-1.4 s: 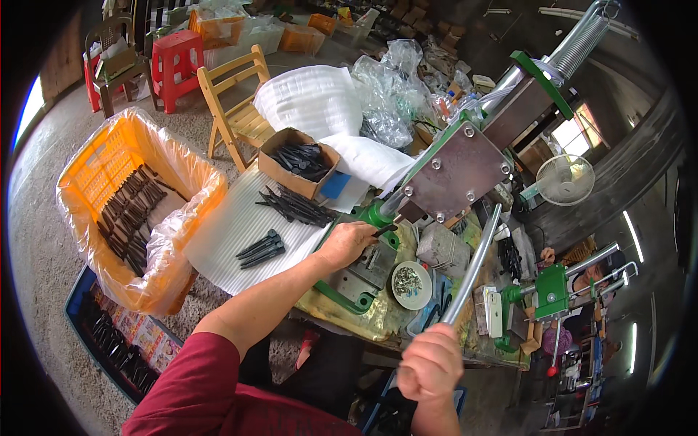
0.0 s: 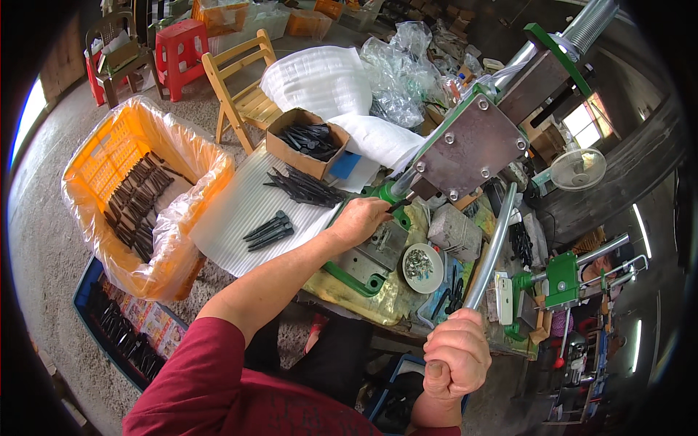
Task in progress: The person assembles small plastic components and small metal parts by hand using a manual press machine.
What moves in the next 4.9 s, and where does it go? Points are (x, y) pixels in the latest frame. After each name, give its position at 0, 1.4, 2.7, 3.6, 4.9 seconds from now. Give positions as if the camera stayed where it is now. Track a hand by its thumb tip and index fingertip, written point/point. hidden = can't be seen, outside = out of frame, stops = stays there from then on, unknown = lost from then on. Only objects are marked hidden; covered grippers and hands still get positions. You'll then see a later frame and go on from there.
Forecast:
metal press lever with red ball knob: (487, 262) (500, 273) (504, 281) stops
black plastic temple arm: hidden hidden (347, 307) (332, 325) (329, 329)
left hand: (388, 216)/(387, 209) (276, 216)/(272, 206) (337, 320)/(340, 314) (330, 340)/(331, 334) (326, 345)/(326, 339)
right hand: (421, 360)/(432, 353) (494, 402)/(510, 365) (365, 295)/(361, 292) (422, 282)/(425, 280) (420, 279)/(422, 278)

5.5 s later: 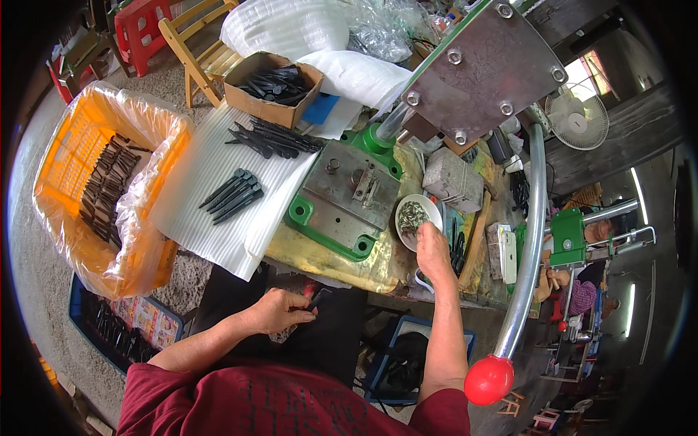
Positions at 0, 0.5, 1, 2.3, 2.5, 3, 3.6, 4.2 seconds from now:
black plastic temple arm: (316, 300) (317, 298) (325, 247) (310, 255) (311, 248) (322, 182) (353, 151) (374, 155)
small metal part: hidden (426, 228) (370, 268) (337, 281) (339, 275) hidden hidden hidden
left hand: (314, 318)/(313, 313) (317, 315)/(318, 308) (334, 261)/(341, 261) (321, 268)/(328, 265) (323, 258)/(330, 257) (335, 191)/(339, 195) (359, 159)/(360, 155) (368, 169)/(366, 160)
right hand: (421, 235)/(423, 232) (425, 233)/(429, 229) (374, 267)/(386, 258) (340, 282)/(356, 274) (346, 274)/(362, 266) (363, 276)/(366, 270) (362, 277)/(365, 273) (431, 288)/(428, 282)

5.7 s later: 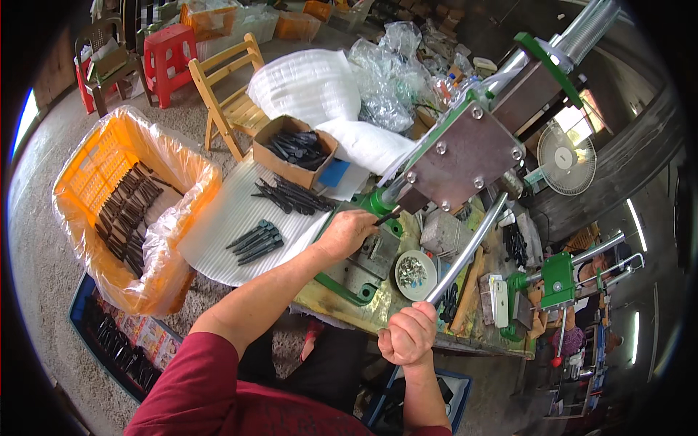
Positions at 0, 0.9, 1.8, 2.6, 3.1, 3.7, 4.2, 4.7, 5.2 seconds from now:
metal press lever with red ball knob: (464, 256) (495, 270) (487, 275) (487, 280) (491, 280) (502, 276) (499, 283) stops
black plastic temple arm: (383, 219) (381, 219) (387, 214) (260, 236) (261, 237) hidden hidden hidden hidden
black plastic temple arm: hidden hidden hidden hidden hidden hidden (277, 203) (278, 222) (333, 319)
left hand: (375, 228)/(375, 221) (374, 227)/(373, 220) (378, 223)/(378, 217) (255, 245)/(252, 235) (256, 249)/(250, 243) (272, 197)/(279, 190) (264, 205)/(269, 199) (269, 220)/(269, 216) (312, 319)/(321, 315)
right hand: (384, 327)/(393, 330) (442, 389)/(442, 379) (419, 375)/(428, 368) (437, 391)/(440, 369) (445, 389)/(454, 370) (463, 400)/(486, 380) (456, 374)/(474, 348) (381, 337)/(386, 328) (359, 321)/(359, 316)

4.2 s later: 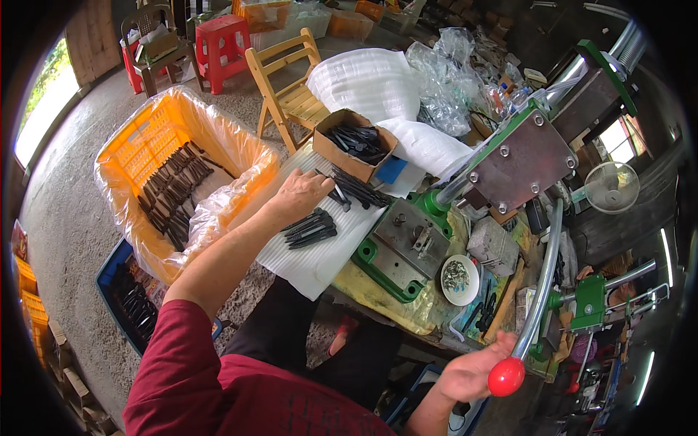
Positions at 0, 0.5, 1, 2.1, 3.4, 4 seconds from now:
black plastic temple arm: (333, 194) (334, 212) (376, 312) (359, 338) (373, 315) (374, 289)
small metal part: hidden hidden hidden hidden (455, 296) (395, 321)
left hand: (319, 194)/(326, 189) (326, 209)/(325, 205) (356, 309)/(365, 307) (353, 349)/(353, 341) (374, 327)/(376, 326) (378, 292)/(388, 293)
right hand: (490, 377)/(510, 353) (422, 334)/(428, 326) (401, 317)/(402, 312) (457, 294)/(459, 293) (456, 295)/(465, 288) (400, 320)/(412, 311)

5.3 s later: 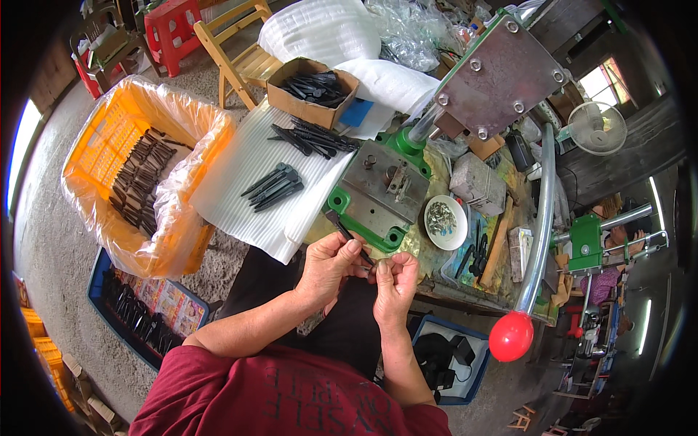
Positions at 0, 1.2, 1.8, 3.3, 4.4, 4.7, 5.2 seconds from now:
metal press lever with red ball knob: (543, 240) (543, 240) (543, 240) (527, 211) (499, 208) (513, 204) (515, 206)
black plastic temple arm: (349, 237) (387, 149) (408, 156) (410, 156) (403, 150) (396, 147) (350, 153)
left hand: (356, 241)/(363, 242) (393, 155)/(394, 153) (405, 166)/(397, 160) (405, 165)/(401, 160) (397, 162)/(393, 157) (396, 158)/(387, 155) (348, 168)/(353, 164)
right hand: (383, 262)/(393, 255) (390, 275)/(395, 270) (496, 296)/(496, 281) (454, 324)/(465, 322) (413, 299)/(429, 300) (423, 321)/(442, 317) (432, 333)/(450, 322)

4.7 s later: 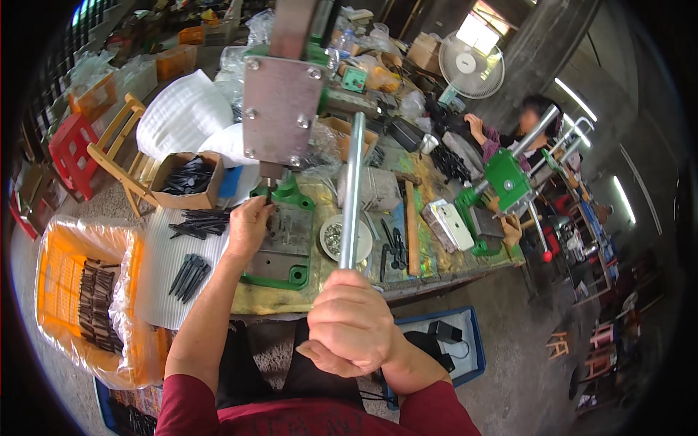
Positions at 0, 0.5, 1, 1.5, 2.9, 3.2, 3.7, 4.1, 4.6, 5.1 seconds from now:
metal press lever with red ball knob: (351, 207) (354, 211) (360, 241) (391, 216) stops
black plastic temple arm: (268, 198) (231, 223) (171, 279) (176, 288) (189, 276) (190, 270) hidden hidden hidden hidden
black plastic temple arm: hidden hidden hidden hidden hidden hidden hidden (207, 232) (194, 238) (255, 301)
left hand: (272, 207)/(264, 209) (235, 236)/(239, 230) (177, 291)/(179, 285) (172, 307)/(168, 298) (187, 282)/(184, 278) (191, 277)/(186, 271) (188, 243)/(187, 236) (190, 236)/(191, 228) (188, 243)/(188, 239) (261, 308)/(263, 305)
right hand: (301, 345)/(319, 335) (305, 353)/(322, 338) (324, 361)/(345, 355) (316, 328)/(316, 308) (272, 339)/(270, 334) (271, 337)/(271, 331) (276, 334)/(274, 330) unknown

